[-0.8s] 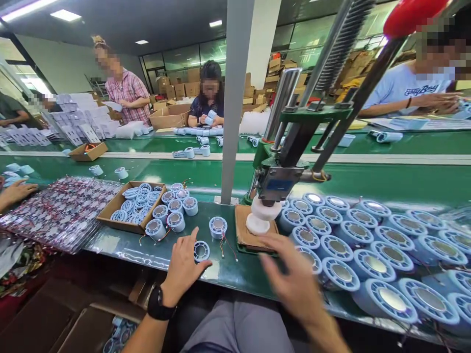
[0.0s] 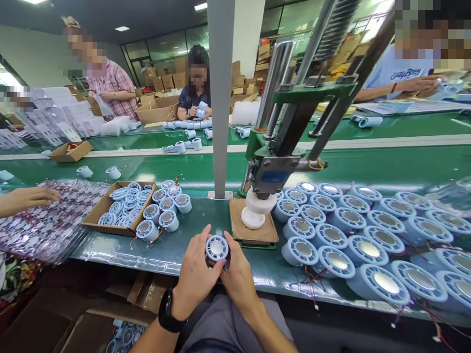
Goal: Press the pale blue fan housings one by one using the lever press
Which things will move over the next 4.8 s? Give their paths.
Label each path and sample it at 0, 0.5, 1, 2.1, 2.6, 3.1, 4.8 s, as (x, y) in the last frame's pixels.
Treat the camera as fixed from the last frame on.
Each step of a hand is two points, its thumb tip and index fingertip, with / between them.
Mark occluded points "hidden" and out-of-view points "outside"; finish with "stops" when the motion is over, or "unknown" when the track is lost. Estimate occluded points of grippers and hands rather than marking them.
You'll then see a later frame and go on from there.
press lever with red knob: (352, 83) (352, 83) (356, 68) hidden hidden (356, 69) (356, 69)
pale blue fan housing: (217, 252) (217, 252) (242, 212) (255, 215) (255, 215) (256, 211) hidden
pale blue fan housing: (183, 203) (183, 203) (183, 203) (182, 201) (213, 214) stops
pale blue slotted ring cover: (216, 247) (217, 248) (243, 208) hidden hidden hidden hidden
left hand: (218, 259)/(211, 227) (220, 256)/(213, 234) (250, 219)/(244, 203) (186, 207)/(193, 197) (223, 208)/(211, 196) (140, 197)/(141, 198) (202, 252)/(204, 231)

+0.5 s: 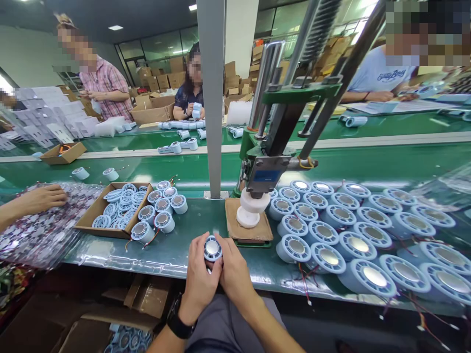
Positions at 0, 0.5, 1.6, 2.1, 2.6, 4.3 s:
pale blue fan housing: (213, 252) (237, 212) (249, 215) (249, 215) (250, 210) hidden
pale blue fan housing: (179, 204) (179, 204) (177, 202) (208, 215) stops
pale blue slotted ring cover: (212, 248) (237, 208) hidden hidden hidden hidden
left hand: (215, 256)/(208, 234) (244, 218)/(238, 202) (181, 208)/(188, 198) (218, 208)/(206, 197) (134, 199)/(136, 200) (197, 253)/(199, 231)
right hand: (215, 258)/(211, 236) outside/(363, 5) unknown

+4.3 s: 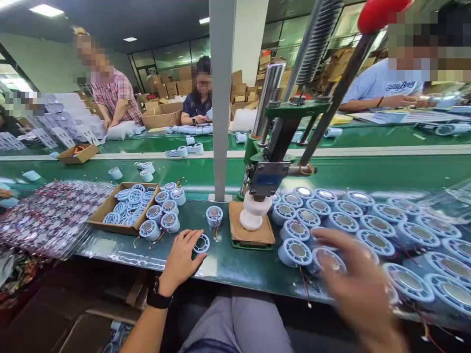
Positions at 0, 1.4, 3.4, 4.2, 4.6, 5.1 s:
press lever with red knob: (337, 90) (337, 90) (328, 99) (340, 86) stops
pale blue fan housing: (214, 216) (220, 254) (250, 218) (254, 215) (256, 213) hidden
pale blue fan housing: hidden hidden hidden (176, 174) (189, 209) (184, 210)
pale blue slotted ring cover: (201, 243) (220, 250) hidden hidden hidden hidden
left hand: (201, 252)/(204, 231) (222, 259)/(209, 230) (199, 227)/(197, 204) (189, 171)/(187, 167) (188, 208)/(194, 203) (131, 204)/(135, 200)

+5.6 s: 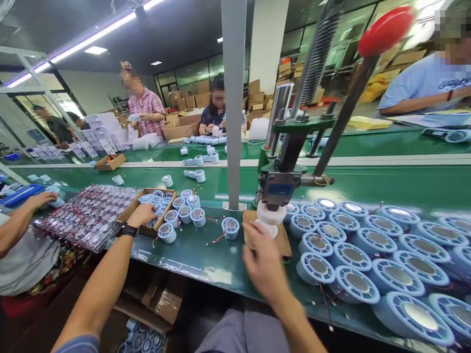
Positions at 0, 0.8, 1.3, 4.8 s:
pale blue fan housing: (230, 227) (239, 260) (238, 261) outside
pale blue slotted ring cover: (155, 209) (212, 255) (213, 250) outside
left hand: (154, 213)/(155, 211) (212, 265)/(212, 239) (216, 258)/(212, 233) unknown
right hand: (232, 237)/(232, 220) (235, 267)/(232, 251) (235, 268)/(235, 248) outside

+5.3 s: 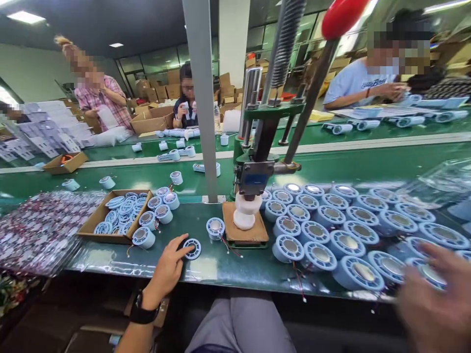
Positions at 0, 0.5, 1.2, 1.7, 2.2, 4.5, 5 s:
pale blue fan housing: (216, 228) (214, 242) (215, 257) (215, 257) (217, 225) (243, 213) (330, 269)
pale blue slotted ring cover: (191, 249) (192, 250) (214, 252) (215, 252) (218, 222) hidden (336, 267)
left hand: (179, 258)/(195, 248) (194, 260)/(192, 234) (212, 264)/(210, 232) (215, 264)/(202, 232) (223, 234)/(218, 217) (102, 230)/(104, 227) unknown

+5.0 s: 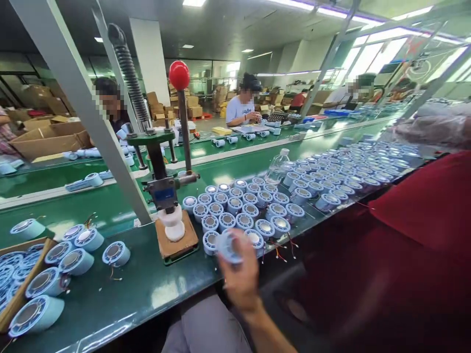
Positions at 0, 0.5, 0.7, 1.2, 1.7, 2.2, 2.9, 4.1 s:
pale blue fan housing: (230, 248) (309, 220) (304, 224) (289, 222) hidden hidden hidden hidden
pale blue fan housing: (116, 254) (116, 254) (116, 254) (116, 254) (116, 254) (132, 257) (157, 287) (174, 229)
pale blue slotted ring cover: (231, 245) (310, 218) (305, 221) (290, 218) hidden hidden hidden hidden
pale blue slotted ring cover: hidden (2, 305) (82, 315) (92, 302) (105, 299) (105, 308) (152, 283) hidden
right hand: (222, 249)/(230, 230) (298, 219)/(308, 207) (296, 221)/(303, 211) (291, 223)/(298, 209) unknown

